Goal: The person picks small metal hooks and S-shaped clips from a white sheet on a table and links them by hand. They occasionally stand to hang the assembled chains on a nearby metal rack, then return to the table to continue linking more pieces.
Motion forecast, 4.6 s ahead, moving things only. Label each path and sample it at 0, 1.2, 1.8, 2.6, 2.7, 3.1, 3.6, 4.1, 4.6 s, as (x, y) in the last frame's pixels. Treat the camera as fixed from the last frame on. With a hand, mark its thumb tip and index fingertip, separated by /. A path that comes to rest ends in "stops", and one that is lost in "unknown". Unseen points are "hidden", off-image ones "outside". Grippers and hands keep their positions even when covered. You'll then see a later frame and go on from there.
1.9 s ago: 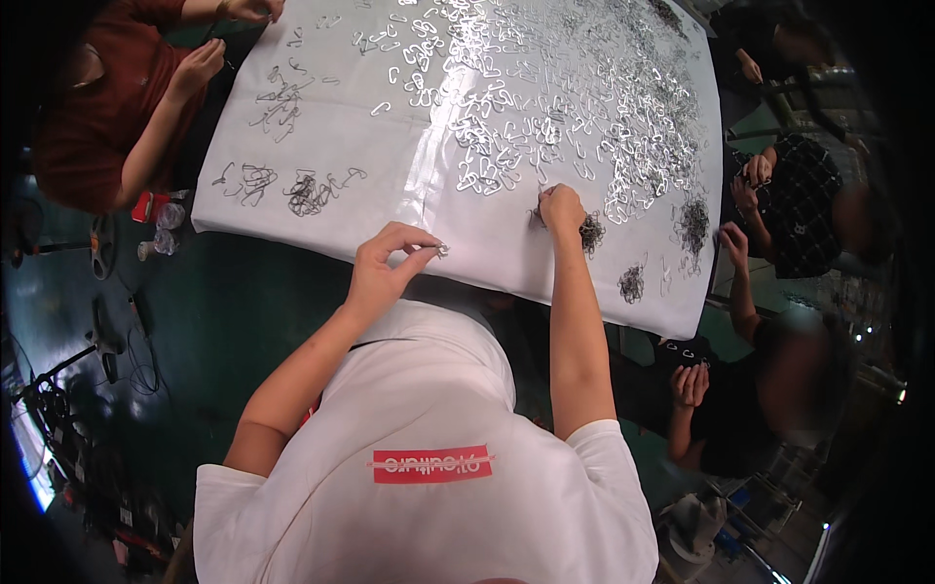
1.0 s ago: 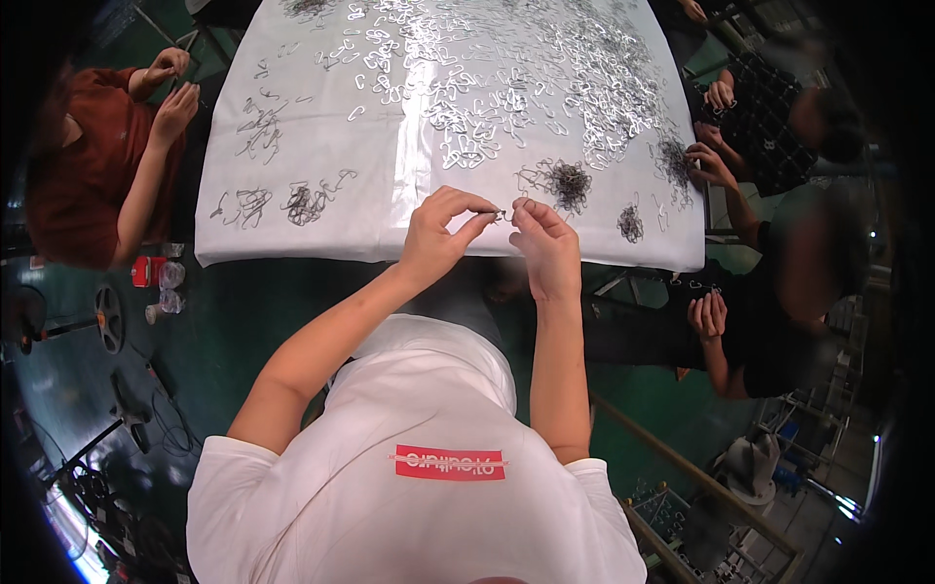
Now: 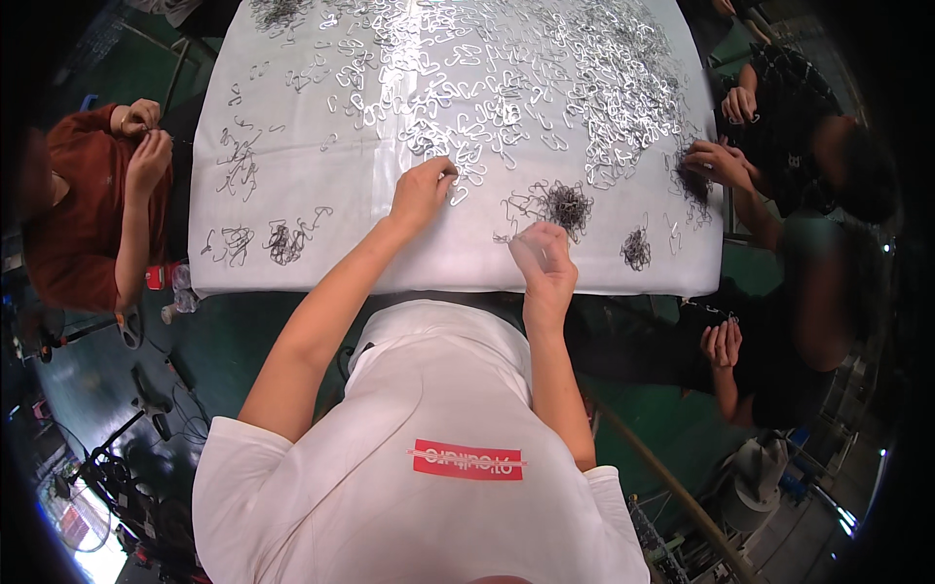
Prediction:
chain of linked metal hooks: (504, 239) (467, 221) (467, 204) (498, 220) (500, 219) (516, 199) (555, 203) (527, 213) (519, 204)
flat silver hook clip: hidden hidden hidden hidden hidden hidden hidden (481, 143) (534, 176)
left hand: (452, 180)/(454, 174) (465, 212)/(467, 187) (458, 199)/(459, 169) (484, 218)/(490, 185) (488, 216)/(493, 182) (504, 201)/(511, 169) (443, 180)/(444, 163) (473, 142)/(477, 142) (525, 181)/(529, 172)
right hand: (511, 246)/(517, 240) (505, 215)/(510, 207) (510, 198)/(518, 193) (508, 206)/(527, 200) (511, 203)/(529, 198) (526, 186)/(548, 183) (559, 185)/(581, 186) (536, 204)/(557, 201) (522, 198)/(537, 196)

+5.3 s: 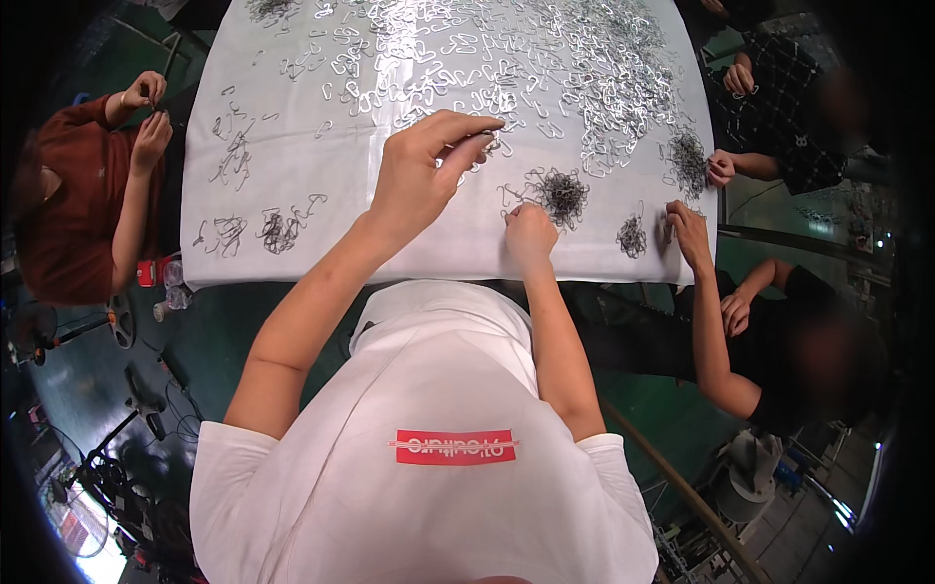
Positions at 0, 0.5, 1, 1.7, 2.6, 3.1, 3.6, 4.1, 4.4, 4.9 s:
chain of linked metal hooks: (494, 143) (490, 186) (524, 185) (539, 165) (505, 147) (501, 182) (461, 308) (431, 357) (425, 372) (442, 342)
thin dark wire S-hook: hidden hidden hidden hidden hidden hidden hidden hidden (516, 194) (513, 234)
left hand: (483, 142)/(499, 127) (475, 183)/(485, 165) (472, 164)/(477, 135) (441, 167)/(446, 156) (500, 132)/(502, 120) (486, 181)/(491, 168) (448, 325)/(453, 318) (426, 366)/(429, 361) (418, 374)/(420, 371) (433, 342)/(435, 339)
right hand: (510, 217)/(517, 217) (511, 188)/(506, 189) (530, 172)/(527, 167) (541, 155)/(538, 152) (505, 149)/(513, 145) (535, 198)/(535, 179) (550, 200)/(551, 188) (508, 188)/(513, 189) (518, 185)/(516, 185) (514, 232)/(514, 231)

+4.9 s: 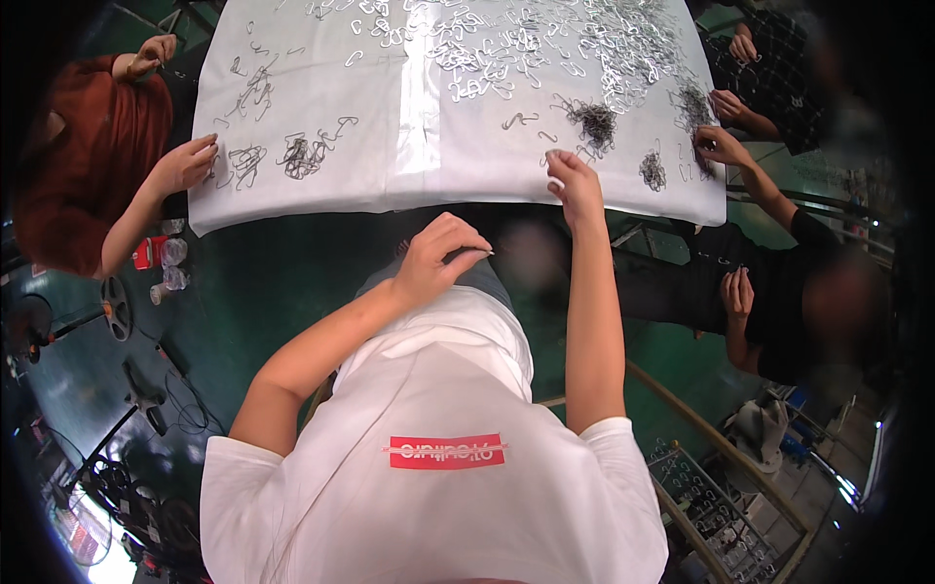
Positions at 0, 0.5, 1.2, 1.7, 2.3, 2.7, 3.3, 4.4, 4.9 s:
chain of linked metal hooks: (489, 253) (500, 252) (520, 229) (511, 229) (499, 234) (513, 231) (525, 237) (521, 237) (531, 242)
thin dark wire S-hook: (546, 158) (506, 247) hidden hidden hidden hidden hidden hidden hidden
thin dark wire S-hook: hidden hidden hidden hidden hidden hidden hidden (571, 148) (536, 239)
flat silver hook clip: hidden hidden hidden hidden (489, 191) (517, 224) hidden hidden hidden
left hand: (479, 255)/(483, 247) (489, 251)/(492, 243) (460, 116)/(460, 104) (425, 103)/(434, 88) (482, 199)/(486, 189) (509, 228)/(508, 222) (511, 236)/(522, 229) (510, 239)/(518, 232) (519, 243)/(526, 234)
right hand: (547, 155)/(546, 156) (509, 250)/(508, 248) (528, 244)/(531, 239) (520, 238)/(521, 235) (510, 233)/(513, 230) (515, 234)/(520, 228) (550, 218)/(554, 210) (567, 148)/(566, 152) (540, 243)/(540, 243)

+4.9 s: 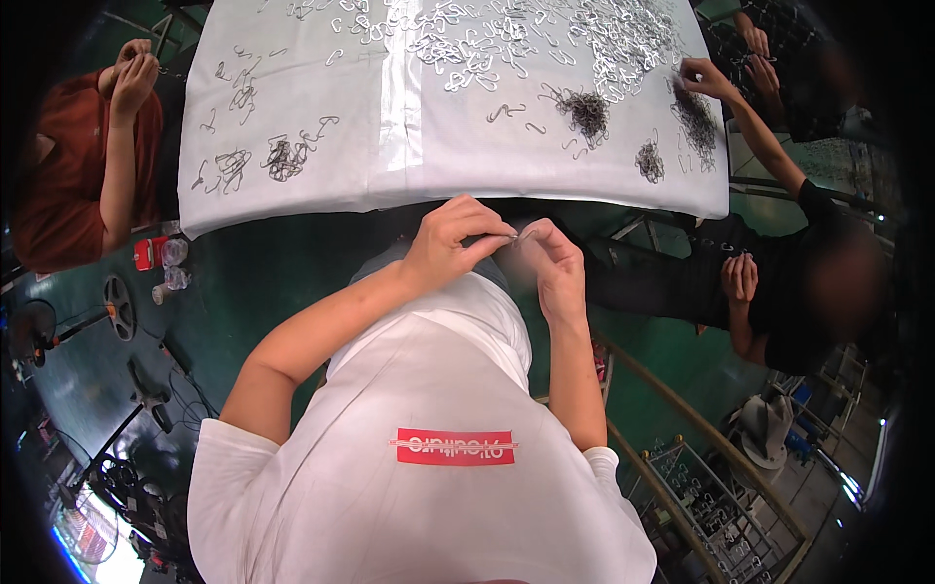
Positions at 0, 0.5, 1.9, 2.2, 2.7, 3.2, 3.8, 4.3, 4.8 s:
chain of linked metal hooks: (513, 239) (513, 230) (497, 226) (501, 219) (504, 227) (507, 219) (514, 229) (496, 218) (514, 211)
thin dark wire S-hook: hidden hidden hidden hidden hidden (545, 173) (520, 225) hidden hidden
left hand: (501, 241)/(508, 232) (495, 207)/(504, 195) (491, 218)/(494, 211) (491, 221)/(500, 211) (493, 230)/(501, 221) (494, 223)/(503, 213) (500, 231)/(506, 220) (450, 104)/(458, 86) (463, 75)/(471, 66)
right hand: (522, 241)/(523, 241) (530, 240)/(532, 240) (500, 230)/(502, 228) (500, 225)/(503, 216) (573, 147)/(573, 141) (547, 180)/(547, 173) (521, 228)/(523, 220) (511, 237)/(519, 231) (513, 227)/(520, 219)

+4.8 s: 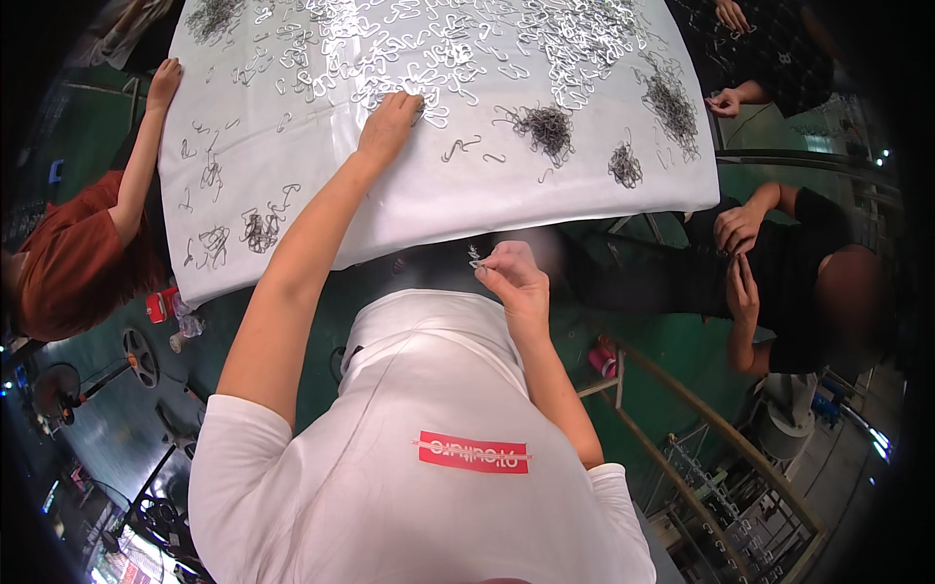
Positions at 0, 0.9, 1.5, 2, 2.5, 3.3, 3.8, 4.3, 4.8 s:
chain of linked metal hooks: (475, 258) (458, 273) (470, 274) (473, 273) (471, 282) (481, 294) (477, 287) (476, 279) (484, 271)
left hand: (414, 112)/(421, 101) (452, 270)/(455, 258) (458, 274)/(468, 265) (458, 277)/(466, 268) (457, 290)/(466, 279) (471, 299)/(472, 288) (474, 291)/(474, 277) (472, 287)/(470, 277) (404, 153)/(409, 136)
right hand: (477, 274)/(481, 267) (450, 279)/(455, 269) (556, 182)/(552, 174) (554, 173)/(555, 168) (540, 166)/(548, 174) (505, 291)/(522, 293) (495, 291)/(511, 294) (483, 286)/(482, 281) (496, 281)/(497, 280)

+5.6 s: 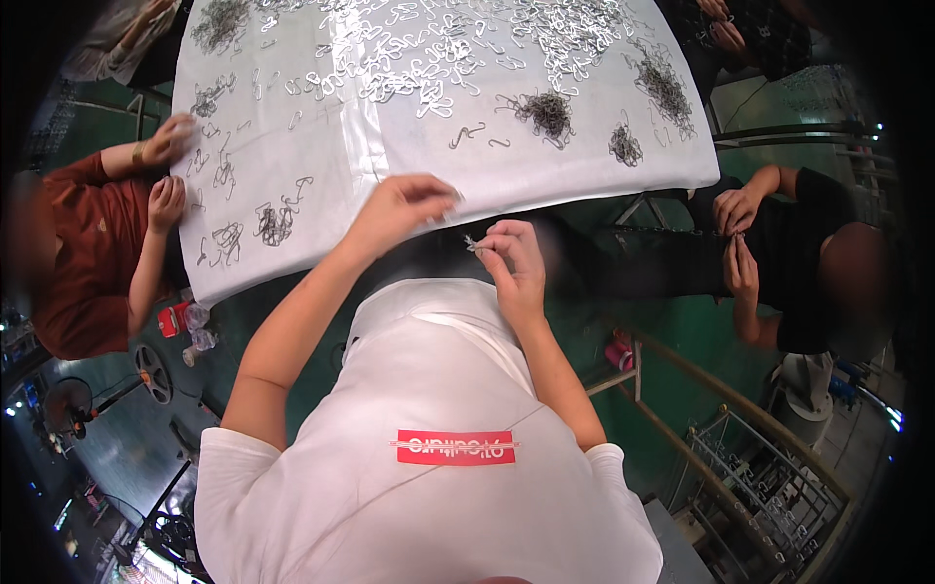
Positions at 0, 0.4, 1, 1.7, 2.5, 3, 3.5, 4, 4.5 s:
chain of linked metal hooks: (472, 244) (475, 247) (474, 251) (481, 245) (502, 258) (495, 251) (491, 242) (487, 256) (479, 246)
flat silver hook clip: (457, 199) (473, 245) hidden hidden hidden hidden hidden hidden hidden
flat silver hook clip: hidden hidden hidden hidden hidden hidden (438, 111) (488, 251) hidden
left hand: (448, 203)/(454, 200) (469, 240)/(473, 237) (458, 257)/(469, 248) (470, 254)/(477, 242) (485, 261)/(491, 248) (429, 94)/(424, 91) (430, 116)/(433, 110) (488, 246)/(489, 244) (467, 253)/(475, 241)
right hand: (483, 252)/(481, 248) (469, 253)/(472, 246) (560, 150)/(566, 149) (538, 150)/(535, 159) (515, 250)/(513, 253) (512, 261)/(516, 263) (502, 248)/(505, 254) (489, 255)/(490, 258) (517, 195)/(518, 189)

